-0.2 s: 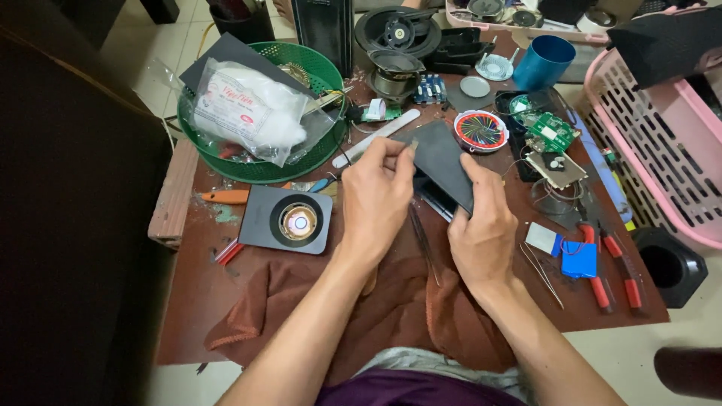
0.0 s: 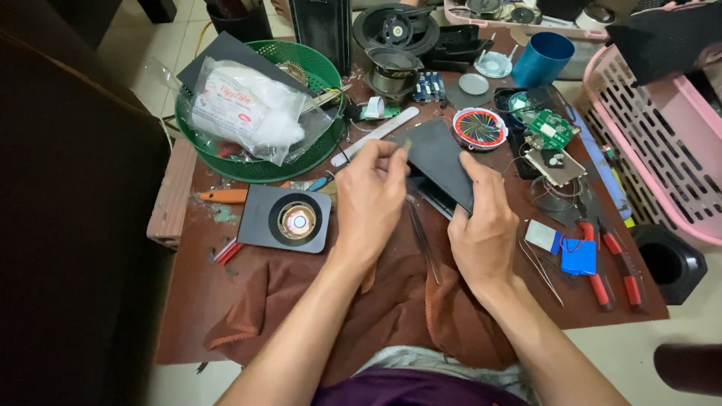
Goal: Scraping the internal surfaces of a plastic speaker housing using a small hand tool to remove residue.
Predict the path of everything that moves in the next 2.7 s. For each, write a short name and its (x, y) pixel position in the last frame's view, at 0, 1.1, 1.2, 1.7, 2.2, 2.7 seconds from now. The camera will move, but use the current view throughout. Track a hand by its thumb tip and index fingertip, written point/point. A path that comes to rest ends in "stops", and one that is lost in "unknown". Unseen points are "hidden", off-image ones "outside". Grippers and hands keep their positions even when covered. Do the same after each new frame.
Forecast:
small metal scraper blade: (406, 147) (409, 160) (434, 175) (430, 178) (436, 182) (446, 190)
left hand: (401, 152)/(403, 152) (411, 172)/(411, 170) (429, 186)/(429, 184) (425, 189)/(425, 189) (431, 192)/(430, 192) (439, 201)/(439, 197)

